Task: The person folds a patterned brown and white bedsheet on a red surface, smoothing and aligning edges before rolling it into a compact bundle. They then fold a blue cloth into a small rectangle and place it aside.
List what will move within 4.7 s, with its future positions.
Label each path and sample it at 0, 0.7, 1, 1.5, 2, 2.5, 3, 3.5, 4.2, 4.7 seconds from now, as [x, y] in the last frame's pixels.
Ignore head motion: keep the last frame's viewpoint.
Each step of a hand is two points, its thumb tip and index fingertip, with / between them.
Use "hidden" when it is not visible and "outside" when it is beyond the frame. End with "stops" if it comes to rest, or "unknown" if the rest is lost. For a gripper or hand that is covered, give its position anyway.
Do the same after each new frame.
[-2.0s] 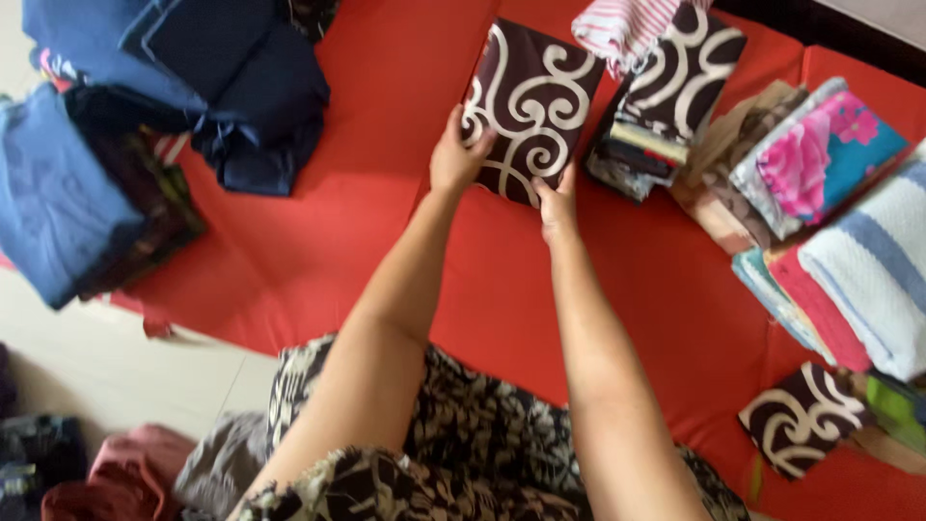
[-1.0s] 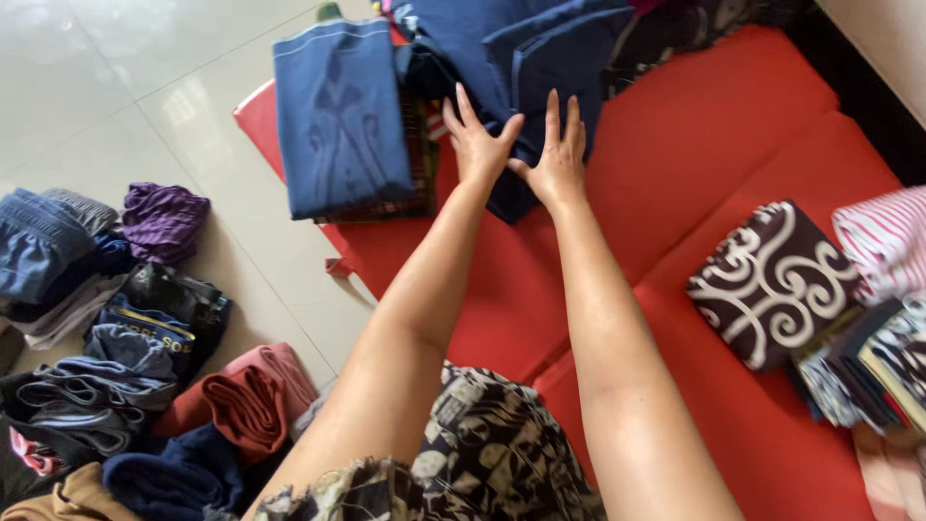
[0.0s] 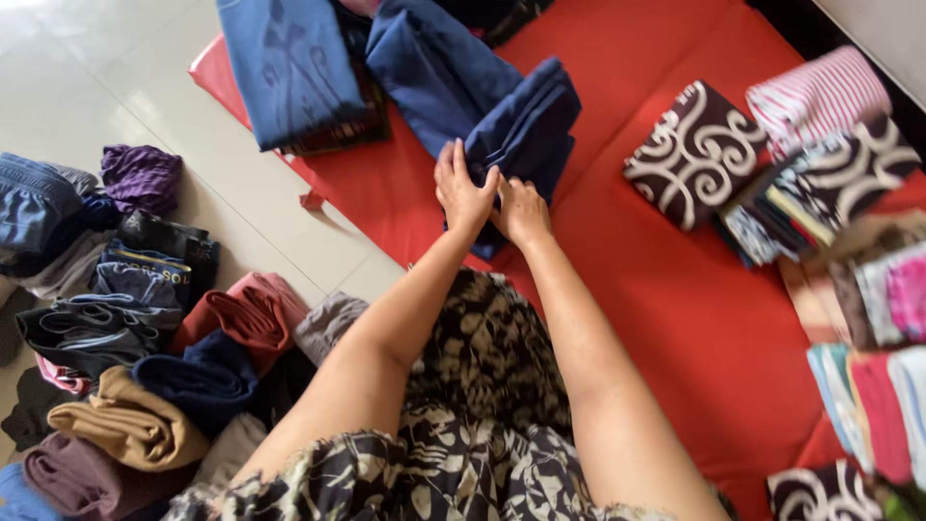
small blue cloth: [521, 142] [734, 369] [733, 398] [744, 383] [708, 395] [667, 346] [685, 368] [762, 360] [709, 353] [727, 357]
large crumpled dark blue sheet: [437, 75] [496, 147] stops
left hand: [491, 170]/[455, 147] [678, 382]/[687, 374] [682, 362]/[678, 342] [704, 306]/[697, 290] [632, 340]/[642, 313] [694, 347]/[685, 339] [733, 402]/[724, 381] [624, 229]/[631, 223] [628, 335]/[640, 293] [606, 290]/[585, 254]
right hand: [492, 204]/[500, 176] [724, 400]/[729, 395] [732, 410]/[736, 392] [814, 461]/[814, 467] [752, 422]/[746, 433] [714, 394]/[719, 376] [759, 400]/[740, 394] [918, 515]/[906, 472] [721, 405]/[761, 393] [781, 426]/[817, 431]

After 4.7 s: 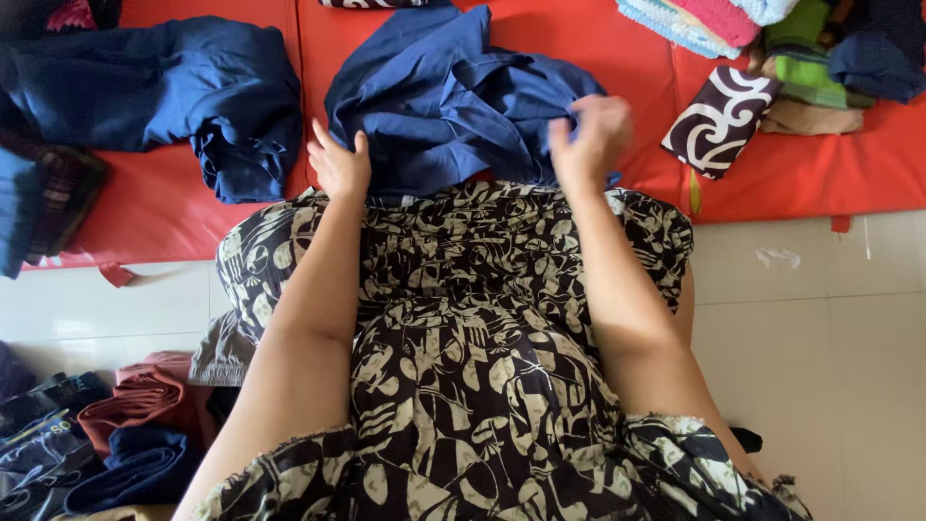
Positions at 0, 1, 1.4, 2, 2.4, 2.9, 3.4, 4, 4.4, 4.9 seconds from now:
small blue cloth: [460, 109] [461, 134] [463, 126] [472, 125] [486, 63] [482, 82] [486, 101] [478, 92] stops
left hand: [361, 133]/[312, 116] [371, 181]/[364, 169] [386, 105]/[354, 67] [352, 62]/[344, 67] [393, 92]/[376, 69] [430, 191]/[434, 160] [442, 175]/[428, 159] [536, 134]/[522, 126] [536, 129]/[528, 125] [574, 129]/[568, 125]
right hand: [555, 132]/[577, 112] [500, 209]/[496, 205] [584, 86]/[587, 86] [607, 46]/[611, 51] [610, 77]/[632, 50] [550, 143]/[559, 127] [573, 152]/[590, 154] [583, 131]/[589, 135] [587, 122]/[597, 124] [603, 116]/[611, 120]

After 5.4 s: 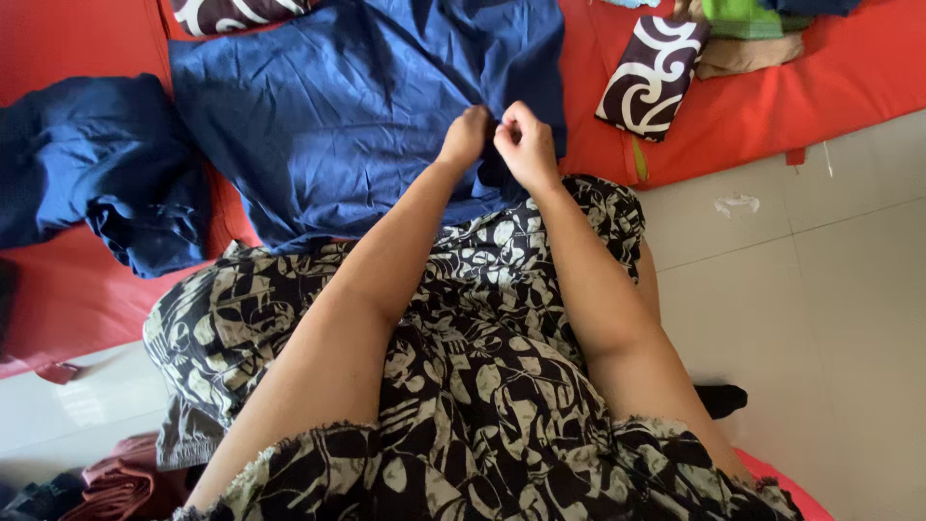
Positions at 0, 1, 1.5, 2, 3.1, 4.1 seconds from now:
small blue cloth: [379, 116] [365, 107] [390, 149] [414, 159] [414, 148] [409, 145]
left hand: [491, 112]/[490, 114] [462, 76]/[459, 25] [443, 261]/[447, 212] [334, 244]/[340, 226] [284, 204]/[290, 195] [401, 178]/[379, 173]
right hand: [501, 124]/[508, 123] [548, 141]/[557, 122] [569, 131]/[571, 120] [594, 166]/[608, 159] [627, 133]/[623, 128] [444, 188]/[440, 180]

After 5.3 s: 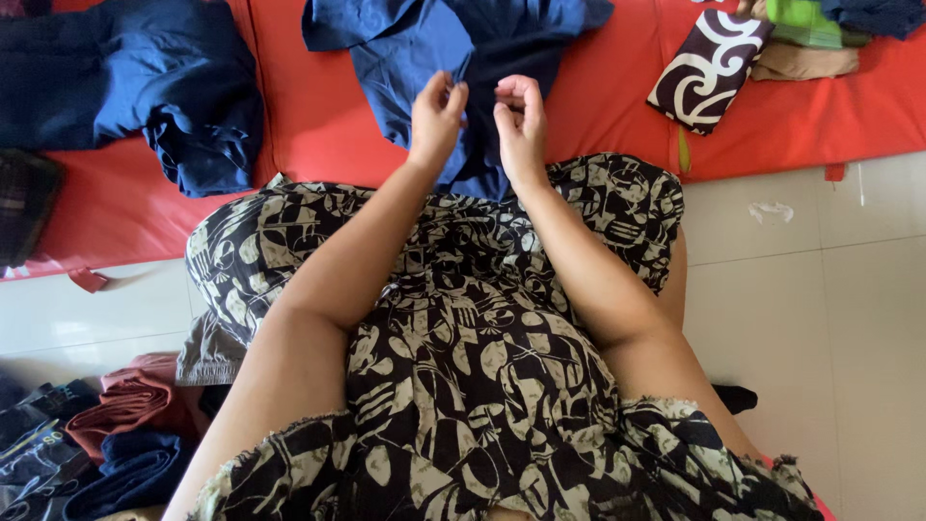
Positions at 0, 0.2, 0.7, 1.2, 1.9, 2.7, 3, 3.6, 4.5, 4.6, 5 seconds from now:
small blue cloth: [460, 61] [459, 63] [513, 64] [550, 104] [493, 101] [459, 95] [447, 104] [453, 79] [458, 81] [457, 80] [453, 34]
left hand: [471, 85]/[467, 89] [479, 95]/[473, 88] [485, 183]/[463, 158] [443, 116]/[431, 99] [465, 96]/[454, 74] outside [302, 37]/[295, 33] [276, 10]/outside outside/[289, 1] [301, 2]/[290, 4] outside
right hand: [500, 103]/[504, 78] [496, 109]/[500, 68] [635, 66]/[646, 51] [680, 58]/[695, 41] [474, 109]/[485, 63] [568, 34]/outside [554, 40]/[567, 19] [639, 6]/outside [615, 27]/[624, 31] [611, 33]/[620, 37] outside

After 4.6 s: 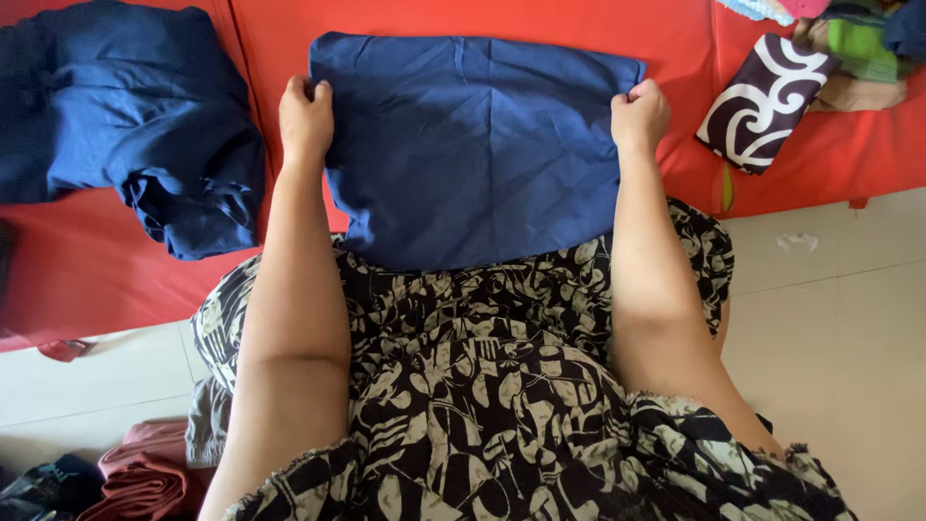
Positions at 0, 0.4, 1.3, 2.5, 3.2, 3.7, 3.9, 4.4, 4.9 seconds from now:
small blue cloth: [475, 148] [467, 99] [475, 99] [482, 131] [471, 121] [443, 131] [443, 135] [459, 116] [463, 139]
left hand: [325, 83]/[313, 83] [327, 68]/[266, 22] [476, 194]/[469, 132] [359, 181]/[347, 181] [473, 205]/[483, 174] [561, 223]/[582, 179] [564, 223]/[584, 178] [473, 72]/[460, 24] [398, 73]/[347, 29]
right hand: [622, 99]/[631, 103] [656, 26]/[669, 27] [663, 148]/[670, 155] [621, 163]/[618, 164] [627, 120]/[631, 125] [591, 39]/[601, 50] [604, 15]/[615, 17] [480, 54]/[478, 23] [552, 39]/outside

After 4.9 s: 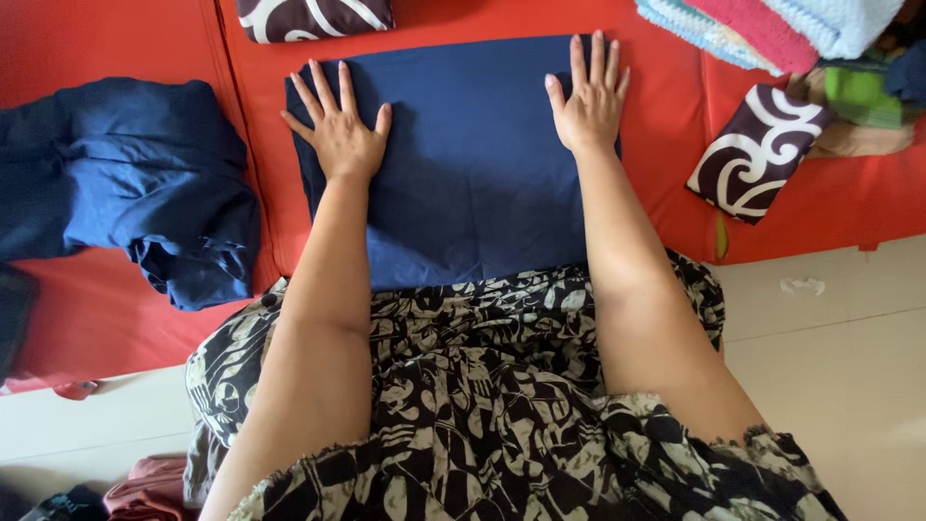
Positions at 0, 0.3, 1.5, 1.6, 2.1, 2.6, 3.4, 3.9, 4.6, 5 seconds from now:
small blue cloth: [460, 159] [460, 159] [460, 159] [460, 159] [456, 169] [413, 170] [404, 185] [435, 180] [424, 158] [424, 158]
left hand: [392, 110]/[343, 67] [418, 159]/[399, 116] [447, 260]/[422, 214] [426, 255]/[390, 211] [390, 245]/[362, 208] [309, 188]/[331, 193] [338, 199]/[311, 172] [380, 216]/[344, 158] [416, 201]/[379, 158] [418, 180]/[406, 135]
right hand: [547, 80]/[575, 39] [475, 150]/[483, 107] [517, 231]/[552, 198] [543, 227]/[583, 199] [568, 220]/[585, 213] [343, 233]/[338, 211] [433, 214]/[457, 187] [497, 193]/[510, 159] [444, 207]/[454, 163] [428, 168]/[425, 131]

